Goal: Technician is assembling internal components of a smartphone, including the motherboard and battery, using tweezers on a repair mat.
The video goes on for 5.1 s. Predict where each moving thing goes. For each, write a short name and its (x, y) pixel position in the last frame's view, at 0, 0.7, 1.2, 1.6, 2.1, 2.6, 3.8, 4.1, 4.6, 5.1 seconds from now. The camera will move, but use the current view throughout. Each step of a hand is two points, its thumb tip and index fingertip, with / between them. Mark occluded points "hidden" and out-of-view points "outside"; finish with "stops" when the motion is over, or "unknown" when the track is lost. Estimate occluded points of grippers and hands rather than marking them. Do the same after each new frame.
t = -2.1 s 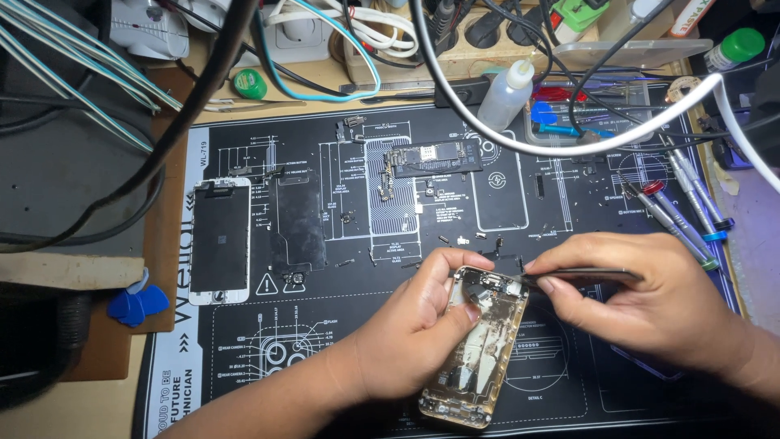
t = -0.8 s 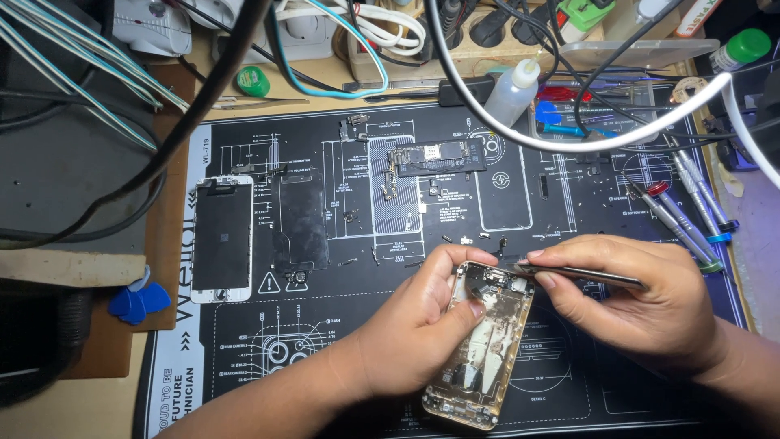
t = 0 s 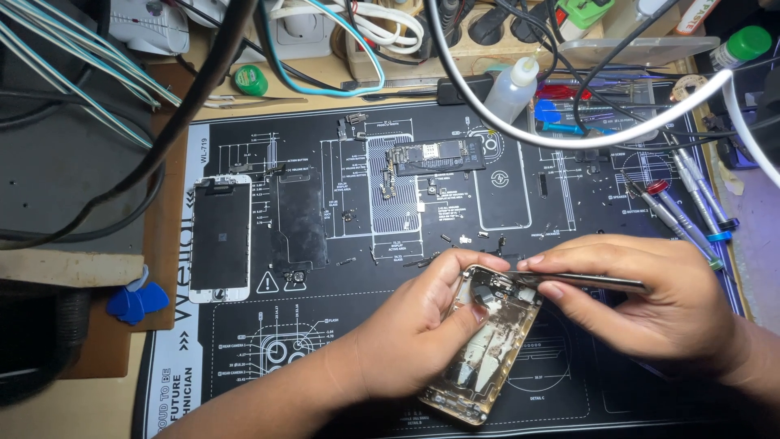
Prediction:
gold phone rear housing: (481, 346) (476, 339) (479, 335) (481, 321) (512, 360) (533, 362) (528, 364) (531, 366) stops
black tweezers: (578, 280) (601, 247) stops
flat black pry blade with lettering: hidden (682, 277) (664, 279) (651, 262) stops
left hand: (489, 303)/(506, 273) (469, 307)/(504, 249) (474, 307)/(471, 263) (478, 294)/(464, 252) (469, 316)/(479, 285) (479, 311)/(467, 296) (462, 300)/(458, 311) (472, 298)/(461, 317) (475, 305)/(479, 301) (476, 309)/(477, 308)
right hand: (548, 293)/(534, 267) (675, 297)/(652, 231) (657, 302)/(684, 246) (536, 347)/(491, 283) (515, 334)/(506, 332) (520, 315)/(509, 324) (512, 317)/(517, 336) (513, 322)/(517, 335) (517, 321)/(522, 338) (521, 327)/(512, 338)

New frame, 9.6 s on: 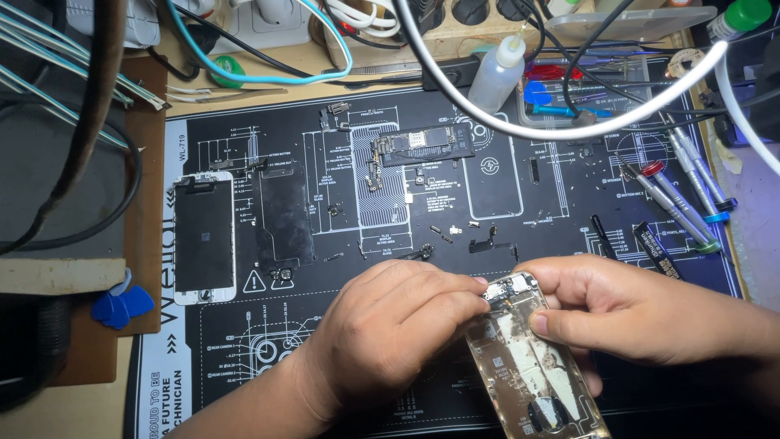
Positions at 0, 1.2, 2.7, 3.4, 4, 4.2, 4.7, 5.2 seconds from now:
gold phone rear housing: (533, 363) (540, 368) (483, 354) (465, 363) (455, 355) (454, 347) (468, 334) (471, 330)
flat black pry blade with lettering: (654, 250) (654, 250) (654, 250) (654, 241) (465, 370) (470, 374) (495, 356) (479, 306)
left hand: (473, 315)/(482, 305) (486, 319)/(481, 306) (441, 307)/(462, 280) (410, 329)/(429, 285) (397, 328)/(392, 314) (400, 332)/(391, 306) (409, 366)/(409, 308) (404, 358)/(388, 334)
right hand: (524, 328)/(500, 335) (522, 336)/(508, 347) (642, 257)/(671, 279) (677, 260)/(689, 258) outside/(501, 358) (481, 412)/(500, 358) (513, 378)/(509, 339) (532, 364)/(488, 344)

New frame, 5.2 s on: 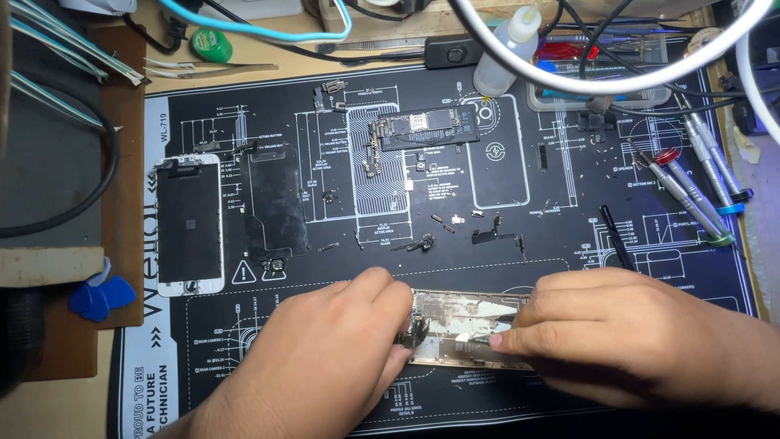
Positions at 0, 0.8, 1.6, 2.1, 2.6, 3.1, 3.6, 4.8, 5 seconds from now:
gold phone rear housing: (475, 330) (461, 335) (457, 340) (462, 342) (457, 337) stops
flat black pry blade with lettering: (506, 323) (442, 302) (437, 322) (436, 316) (428, 310) (430, 302) (432, 298) (423, 301) (422, 302)
left hand: (403, 357)/(386, 332) (374, 347)/(391, 336) (403, 322)/(378, 333) (411, 348)/(394, 329) (366, 364)/(378, 361) (370, 358)/(373, 363) (372, 359)/(374, 361) (397, 327)/(378, 327) (393, 327)/(376, 335)
right hand: (543, 371)/(495, 347) (471, 324)/(447, 287) (458, 340)/(439, 303) (447, 338)/(432, 294) (447, 335)/(431, 296) (458, 329)/(440, 293) (458, 329)/(442, 292) (456, 336)/(443, 305) (453, 334)/(443, 306)

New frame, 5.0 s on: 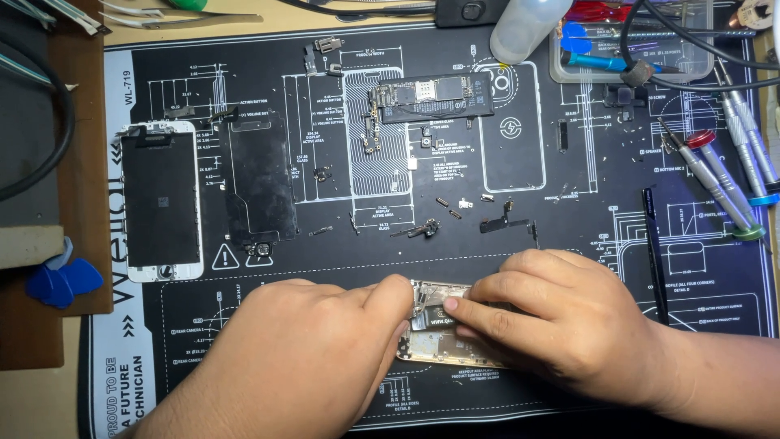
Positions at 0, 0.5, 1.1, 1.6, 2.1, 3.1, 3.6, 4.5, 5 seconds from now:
left hand: (392, 321)/(372, 331) (399, 348)/(393, 335) (360, 359)/(367, 361) (361, 358)/(369, 355) (373, 356)/(369, 354) (369, 350)/(367, 353) (369, 349)/(370, 350) (376, 352)/(367, 351) (371, 356)/(364, 354)
right hand: (460, 333)/(450, 302) (467, 332)/(450, 298) (457, 335)/(452, 295) (459, 335)/(452, 295) (471, 333)/(454, 292) stops

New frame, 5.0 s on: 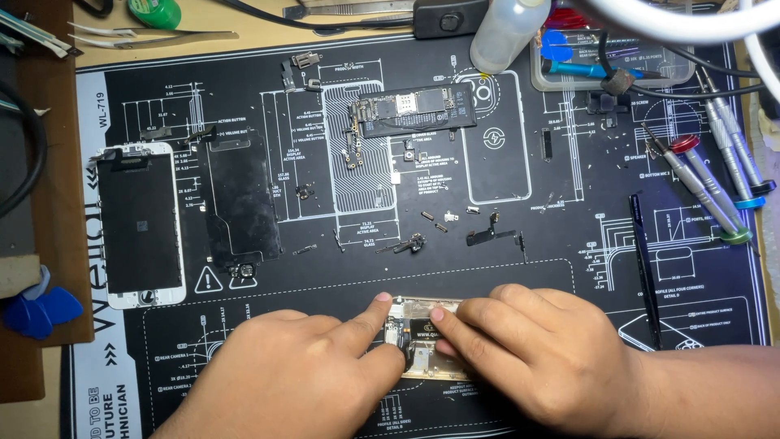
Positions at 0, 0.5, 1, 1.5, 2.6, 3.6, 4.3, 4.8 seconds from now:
gold phone rear housing: (441, 346) (441, 346) (442, 347) (442, 347) (443, 347) (438, 350) (474, 353) (485, 356)
flat black pry blade with lettering: (427, 330) (425, 330) (426, 330) (424, 329) (424, 326) (419, 328) (536, 297) (523, 301)
left hand: (358, 380)/(351, 378) (369, 378)/(352, 376) (363, 379)/(351, 378) (357, 383)/(350, 379) (362, 382)/(350, 375) (381, 389)/(378, 320) (392, 384)/(388, 328) (401, 371)/(419, 302)
right hand: (441, 345)/(441, 311) (438, 346)/(437, 309) (438, 344)/(437, 309) (437, 346)/(437, 311) (437, 345)/(439, 308) (441, 353)/(438, 319) (546, 314)/(543, 296) (513, 320)/(527, 306)

